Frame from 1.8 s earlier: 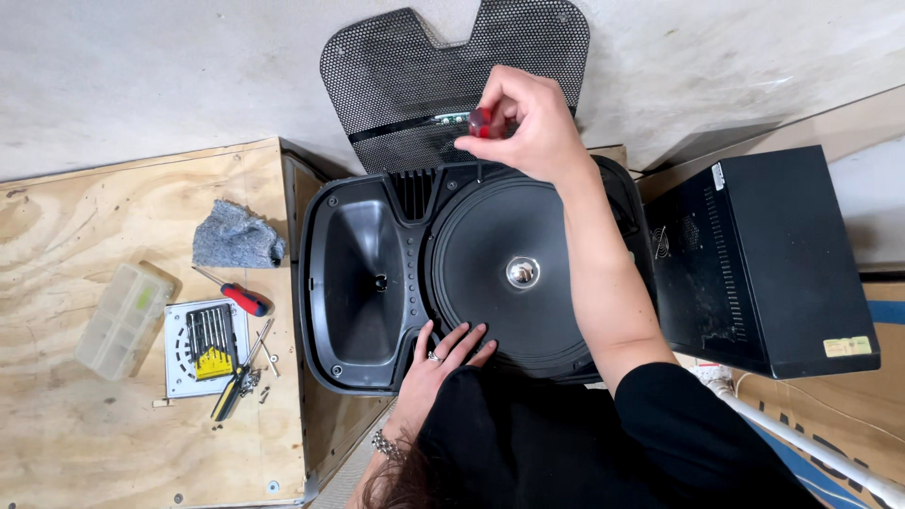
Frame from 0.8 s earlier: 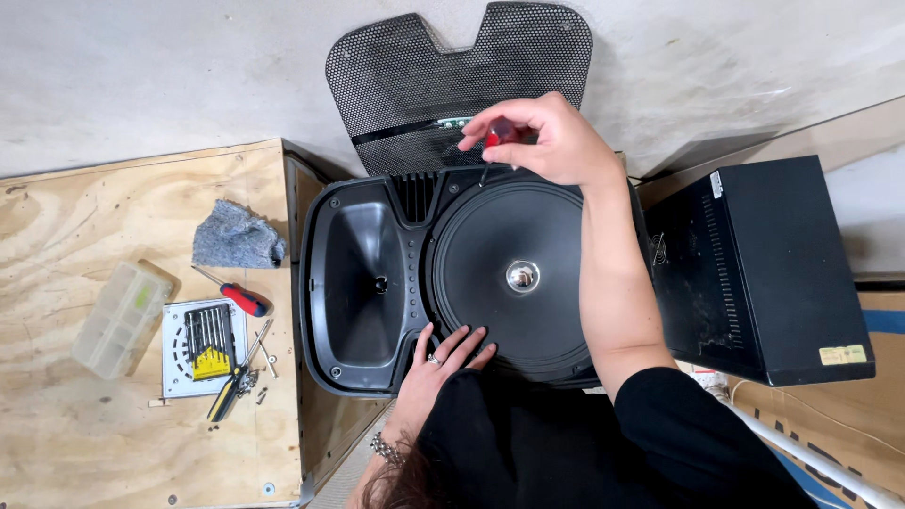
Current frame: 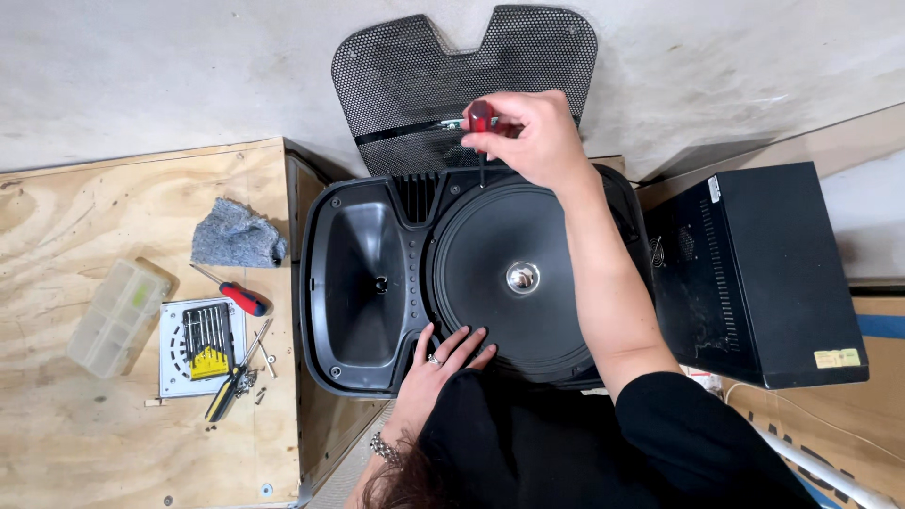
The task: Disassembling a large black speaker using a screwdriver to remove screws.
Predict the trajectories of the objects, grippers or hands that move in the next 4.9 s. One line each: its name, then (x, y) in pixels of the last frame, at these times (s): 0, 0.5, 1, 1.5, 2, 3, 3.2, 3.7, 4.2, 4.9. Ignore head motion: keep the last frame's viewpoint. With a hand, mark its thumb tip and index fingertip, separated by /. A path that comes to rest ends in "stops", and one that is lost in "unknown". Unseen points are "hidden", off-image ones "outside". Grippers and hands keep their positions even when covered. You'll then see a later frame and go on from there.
right hand: (461, 141)/(467, 128) (494, 139)/(477, 116) (475, 146)/(467, 125) (462, 128)/(483, 120) (483, 150)/(477, 138) (470, 141)/(469, 136) (477, 161)/(457, 149) (461, 151)/(454, 142) (480, 126)/(485, 106) (483, 124)/(491, 104)

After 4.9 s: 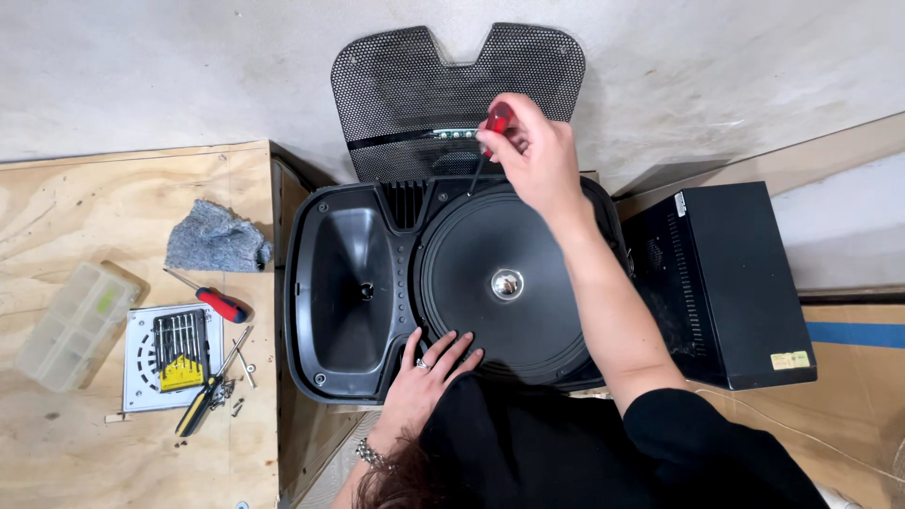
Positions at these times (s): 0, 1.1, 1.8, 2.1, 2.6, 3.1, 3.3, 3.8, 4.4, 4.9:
long screwdriver with translucent red handle: (492, 131) (491, 142) (484, 137) (486, 141) (484, 150) (481, 138) (484, 150) (478, 147) (483, 139) (485, 143)
right hand: (481, 134)/(489, 116) (496, 139)/(478, 98) (475, 135)/(459, 112) (483, 146)/(466, 124) (489, 149)/(464, 115) (469, 135)/(479, 121) (479, 153)/(457, 141) (465, 140)/(468, 128) (479, 146)/(476, 134) (479, 156)/(461, 136)

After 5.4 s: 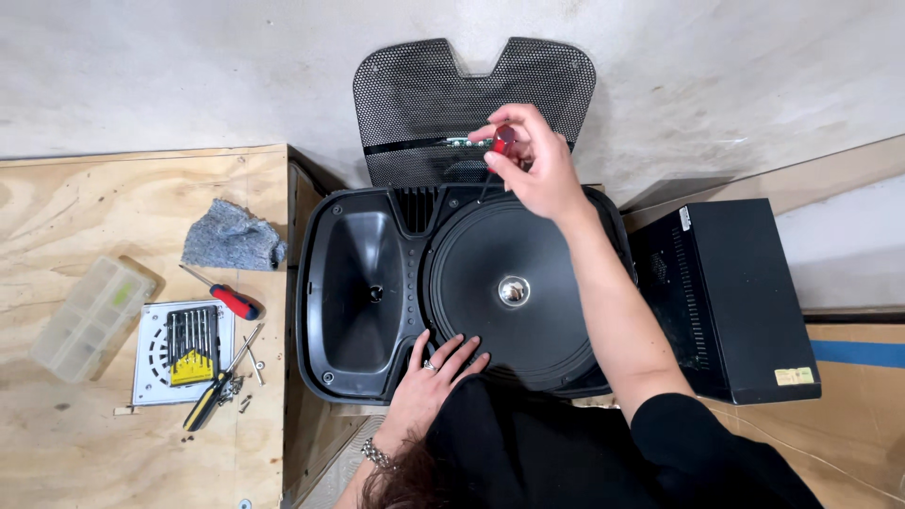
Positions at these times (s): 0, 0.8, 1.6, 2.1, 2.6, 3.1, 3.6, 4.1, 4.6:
right hand: (489, 155)/(493, 126) (482, 177)/(461, 163) (483, 163)/(463, 141) (490, 151)/(488, 124) (502, 137)/(513, 118) (490, 158)/(473, 141) (492, 155)/(480, 122) (476, 150)/(491, 135) (483, 162)/(481, 137)

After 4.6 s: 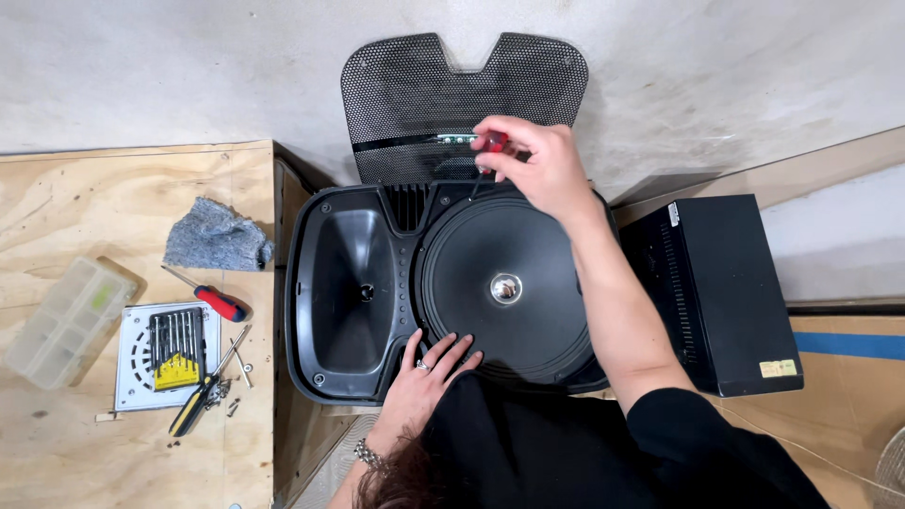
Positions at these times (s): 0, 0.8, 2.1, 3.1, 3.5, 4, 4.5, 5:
long screwdriver with translucent red handle: (489, 150) (502, 142) (497, 141) (488, 160) (492, 140) (527, 157) (488, 208) (383, 275)
left hand: (471, 384)/(480, 351) (470, 384)/(479, 350) (457, 378)/(480, 351) (471, 386)/(479, 351) (471, 386)/(479, 351) (471, 387)/(478, 352) (459, 391)/(480, 354) (443, 424)/(440, 392)
right hand: (476, 160)/(473, 134) (485, 124)/(499, 132) (488, 129)/(495, 115) (491, 166)/(464, 140) (483, 140)/(485, 110) (527, 136)/(545, 116) (541, 221)/(542, 219) (403, 321)/(378, 280)

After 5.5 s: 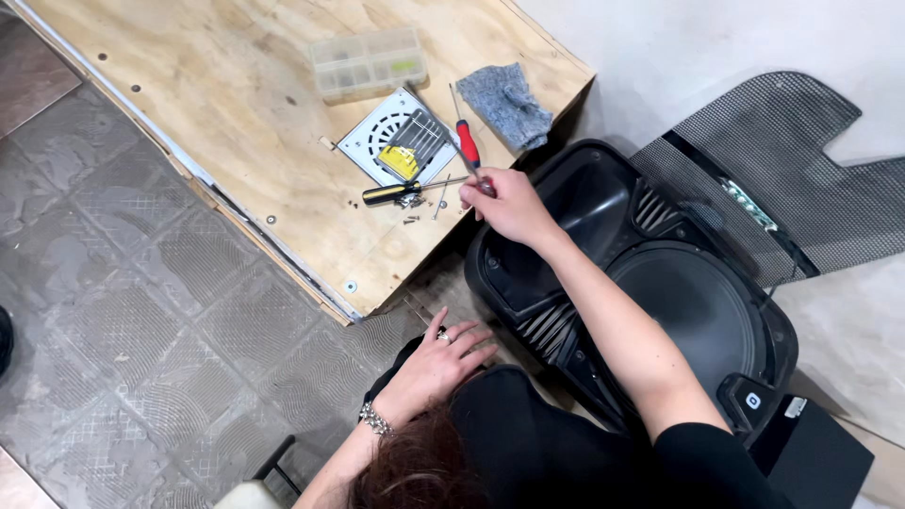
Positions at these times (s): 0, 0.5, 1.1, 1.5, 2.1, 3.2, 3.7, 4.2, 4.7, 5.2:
long screwdriver with translucent red handle: (464, 158) (394, 205) (400, 201) (551, 208) (727, 341) (619, 396) (607, 397) (613, 396) (622, 401) (739, 434)
left hand: (484, 368)/(492, 349) (458, 366)/(465, 345) (467, 359)/(471, 343) (531, 392)/(552, 382) (593, 445)/(625, 433) (604, 417)/(621, 408) (604, 413)/(611, 396) (604, 415)/(622, 388) (603, 411)/(626, 380) (600, 418)/(601, 404)
right hand: (459, 190)/(463, 196) (427, 218)/(422, 221) (433, 211)/(432, 207) (571, 240)/(568, 241) (725, 368)/(725, 360) (637, 418)/(635, 416) (633, 419)/(634, 418) (628, 421)/(635, 422) (636, 428)/(638, 420) (744, 473)/(752, 441)

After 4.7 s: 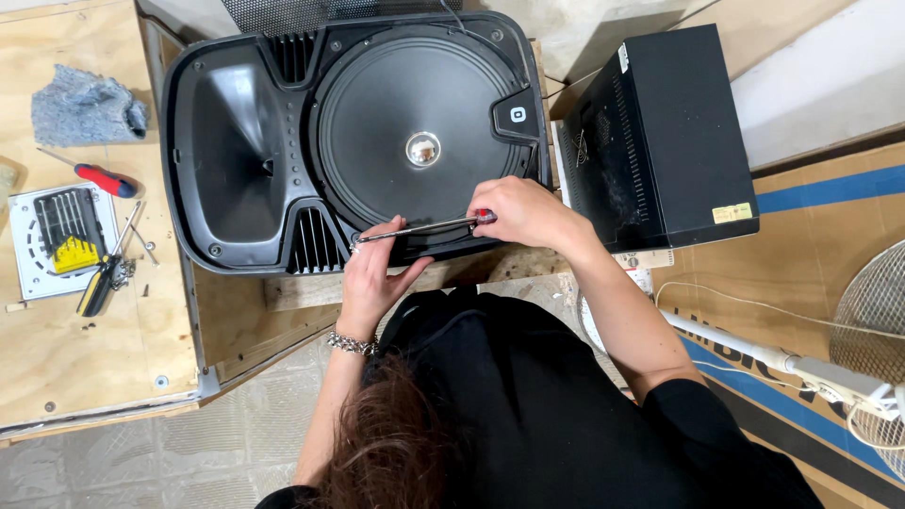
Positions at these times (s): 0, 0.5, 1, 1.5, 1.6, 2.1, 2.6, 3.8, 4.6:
long screwdriver with translucent red handle: (445, 225) (495, 164) (558, 111) (490, 152) (488, 155) (486, 152) (485, 148) (478, 168) (474, 182)
left hand: (428, 253)/(401, 217) (432, 260)/(416, 251) (435, 254)/(414, 261) stops
right hand: (474, 233)/(474, 223) (529, 188)/(508, 157) (607, 45)/(583, 50) (483, 148)/(469, 140) (480, 155)/(466, 145) (479, 151)/(466, 147) (475, 150)/(464, 144) (455, 179)/(474, 162) (434, 192)/(458, 181)

